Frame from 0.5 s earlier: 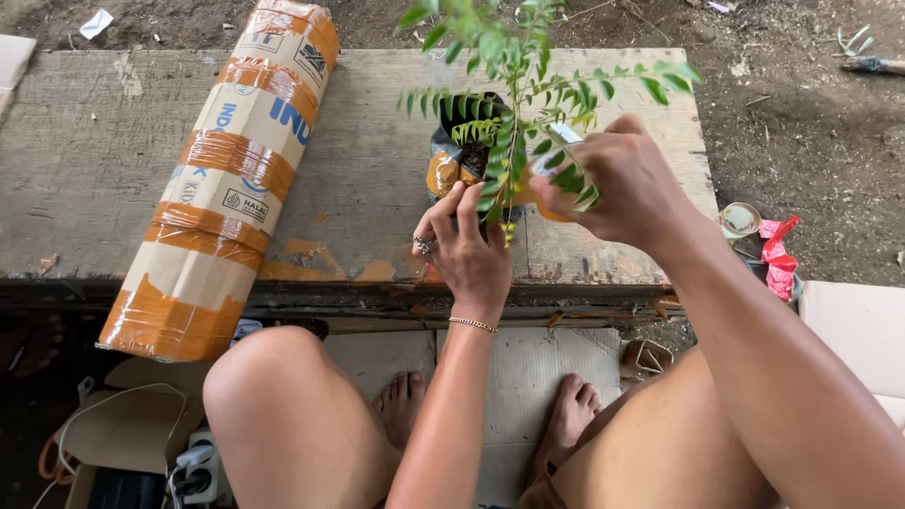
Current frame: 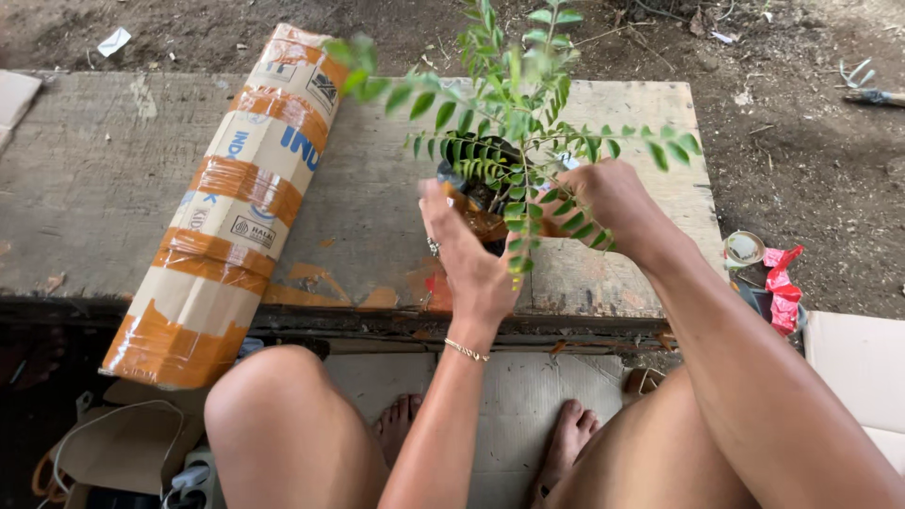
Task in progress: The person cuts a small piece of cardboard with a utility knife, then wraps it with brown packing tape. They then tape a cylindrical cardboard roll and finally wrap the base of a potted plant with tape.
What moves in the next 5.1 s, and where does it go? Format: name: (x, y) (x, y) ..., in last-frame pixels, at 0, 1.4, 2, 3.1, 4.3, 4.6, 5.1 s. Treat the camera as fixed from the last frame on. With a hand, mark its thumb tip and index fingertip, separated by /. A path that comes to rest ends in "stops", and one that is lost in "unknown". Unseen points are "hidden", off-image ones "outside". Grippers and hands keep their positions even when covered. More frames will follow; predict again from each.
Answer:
leafy plant in black bag pot: (488, 177) (473, 188) (473, 188) (473, 188) (492, 184) (519, 210) (526, 217)
roll of brown packing tape: (553, 215) (512, 274) (528, 284) (506, 292) (367, 244) stops
red, white and blue utility knife: (571, 163) (624, 201) (658, 253) (671, 265) (690, 245) stops
left hand: (527, 226)/(442, 187) (488, 253)/(475, 246) (519, 270)/(504, 249) (511, 285)/(502, 254) (493, 237)/(456, 198) (477, 196)/(493, 176) (490, 248)/(488, 199)
right hand: (551, 199)/(546, 205) (628, 226)/(642, 193) (668, 275)/(704, 263) (662, 268)/(663, 255) (487, 230)/(560, 156) (553, 273)/(573, 227) (555, 276)/(585, 231)

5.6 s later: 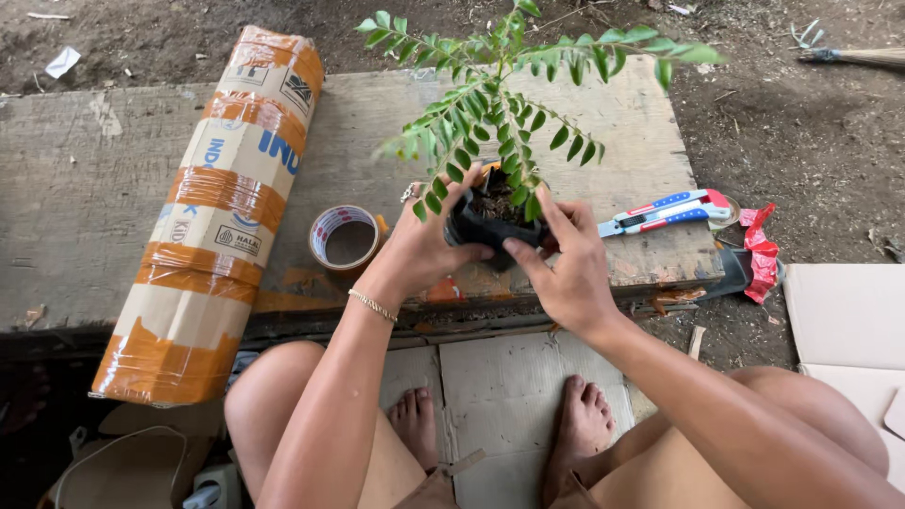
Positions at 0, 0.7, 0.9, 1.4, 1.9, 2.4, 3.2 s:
left hand: (490, 256)/(479, 170) (494, 249)/(493, 188) (497, 251)/(493, 187) (495, 237)/(489, 202) (512, 234)/(498, 216) (497, 250)/(505, 222) (496, 217)/(498, 202)
right hand: (511, 246)/(531, 194) (526, 226)/(520, 185) (527, 226)/(514, 190) (526, 222)/(517, 192) (522, 211)/(520, 206) (541, 227)/(527, 215) (535, 215)/(529, 188)

